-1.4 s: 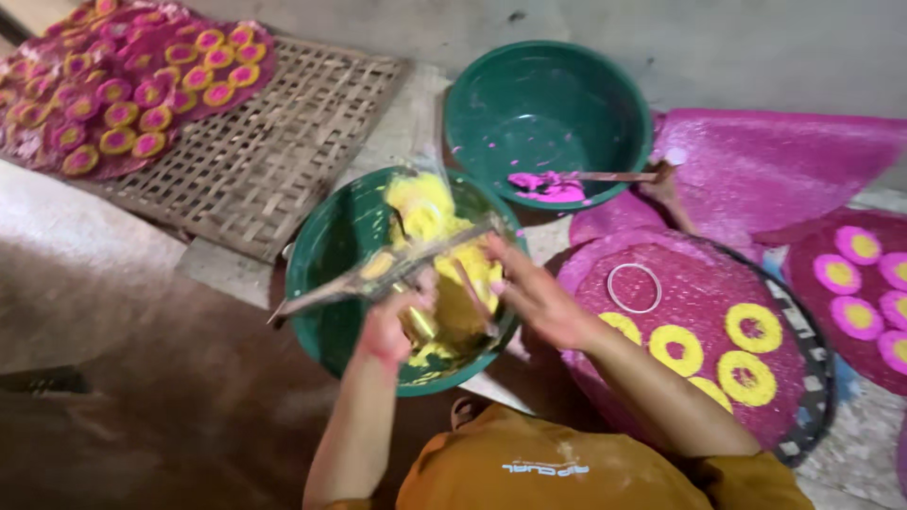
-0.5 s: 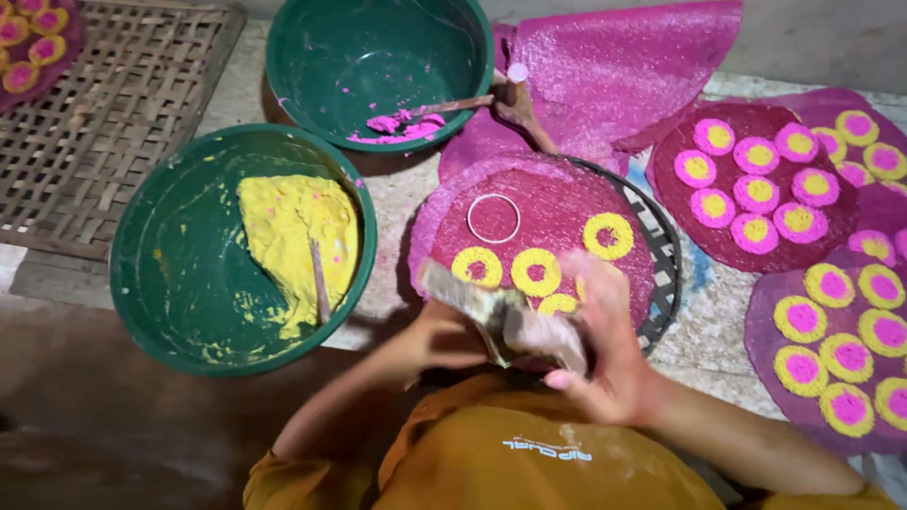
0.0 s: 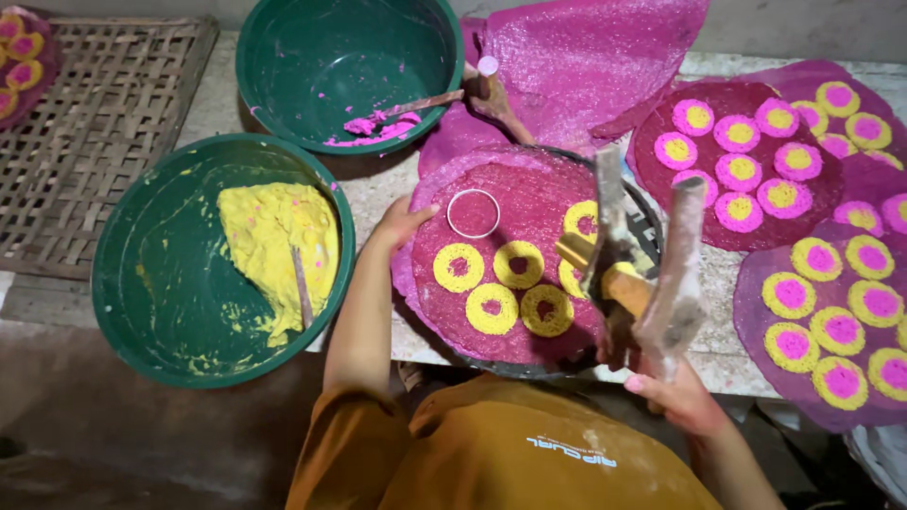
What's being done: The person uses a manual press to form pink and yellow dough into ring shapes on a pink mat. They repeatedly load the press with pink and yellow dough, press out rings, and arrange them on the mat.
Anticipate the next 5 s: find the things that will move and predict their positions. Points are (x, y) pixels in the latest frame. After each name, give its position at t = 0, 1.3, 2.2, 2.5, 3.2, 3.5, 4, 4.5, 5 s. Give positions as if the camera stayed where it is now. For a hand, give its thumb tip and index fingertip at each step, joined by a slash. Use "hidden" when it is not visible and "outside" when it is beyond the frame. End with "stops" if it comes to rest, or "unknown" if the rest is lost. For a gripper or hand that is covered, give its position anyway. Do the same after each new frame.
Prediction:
wooden and brass press with yellow dough: (626, 280) (440, 290) (425, 231) (445, 236) (460, 247) (569, 253) (617, 256) (626, 265) (630, 262)
thin white ring mold: (473, 214) (473, 214) (473, 214) (473, 214) (473, 214) (445, 269) (449, 268) (446, 269) (470, 213)
round black basket tray with pink mat: (527, 259) (508, 249) stops
left hand: (440, 208)/(441, 196) (330, 198)/(395, 165) (320, 168)/(339, 166) (347, 182)/(367, 176) (360, 171)/(389, 166) (428, 276)/(416, 208) (436, 290)/(419, 241) (447, 300)/(427, 222) (473, 247)/(454, 166)
right hand: (631, 384)/(618, 328) (521, 298)/(476, 338) (482, 235)/(482, 271) (492, 236)/(499, 290) (521, 255)/(521, 298) (641, 276)/(578, 285) (668, 310)/(585, 302) (671, 321)/(593, 305) (680, 319)/(613, 298)

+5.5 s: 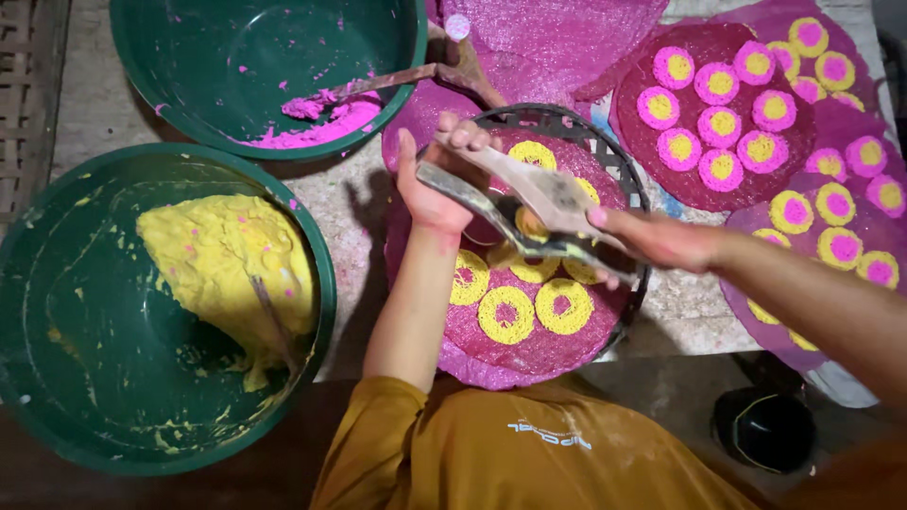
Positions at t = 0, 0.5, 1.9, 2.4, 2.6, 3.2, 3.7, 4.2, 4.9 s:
wooden and brass press with yellow dough: (539, 210) (494, 192) (671, 186) (598, 42) (519, 4) (504, 2) (510, 49) stops
wooden and brass press with pink dough: (463, 67) (463, 67) (463, 67) (463, 67) (463, 67) (463, 67) outside (509, 279) (467, 260)
thin white ring mold: (485, 221) (485, 221) (494, 215) (408, 307) (399, 379) (389, 328) (363, 335) stops
left hand: (395, 133)/(447, 127) (376, 144)/(398, 146) (500, 249)/(488, 166) (425, 341)/(383, 277) (421, 401)/(374, 354) (415, 341)/(359, 307) (452, 331)/(433, 295) (414, 184)/(403, 160) (363, 192)/(382, 216)
right hand: (596, 213)/(581, 260) (533, 196)/(558, 238) (740, 234)/(668, 225) (597, 96)/(634, 74) (545, 56)/(569, 29) (484, 7)/outside outside (565, 265)/(526, 254) (509, 261)/(510, 253)

